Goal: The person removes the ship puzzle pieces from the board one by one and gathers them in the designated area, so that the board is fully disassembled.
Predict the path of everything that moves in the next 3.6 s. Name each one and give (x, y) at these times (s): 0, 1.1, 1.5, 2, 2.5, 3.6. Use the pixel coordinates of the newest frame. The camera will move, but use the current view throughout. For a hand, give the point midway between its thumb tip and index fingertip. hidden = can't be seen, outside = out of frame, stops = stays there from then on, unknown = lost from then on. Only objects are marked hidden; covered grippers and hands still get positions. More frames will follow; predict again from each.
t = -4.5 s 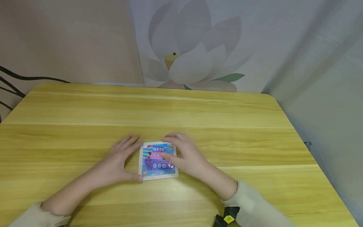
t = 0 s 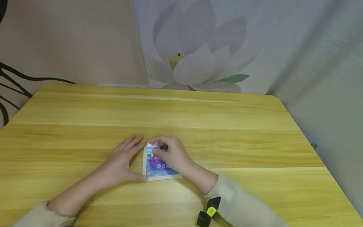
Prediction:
blue striped puzzle piece with red flag: (152, 149) (174, 143) (188, 142) (193, 142) (194, 142) hidden
right hand: (147, 147) (171, 141) (184, 139) (189, 140) (189, 142) (171, 146)

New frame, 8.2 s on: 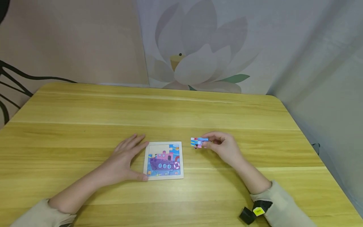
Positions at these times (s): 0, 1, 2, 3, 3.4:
puzzle piece with pink cabin windows: (202, 143) (209, 142) stops
right hand: (199, 141) (206, 140) (205, 139) (181, 148) (171, 152)

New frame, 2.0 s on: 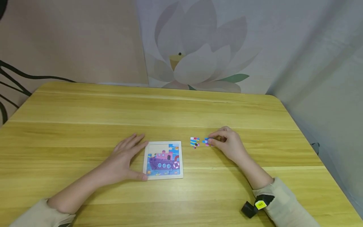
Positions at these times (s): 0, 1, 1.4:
right hand: (205, 139) (180, 147) (171, 152)

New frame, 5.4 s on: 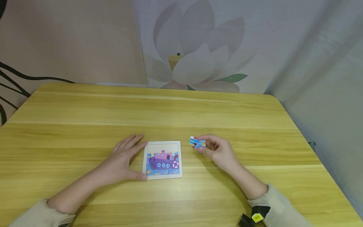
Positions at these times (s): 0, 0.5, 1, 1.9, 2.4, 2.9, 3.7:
blue sky corner puzzle piece: (200, 145) (214, 142) (224, 140) stops
right hand: (194, 144) (209, 140) (219, 138) (218, 141) (220, 136) (207, 139) (175, 152)

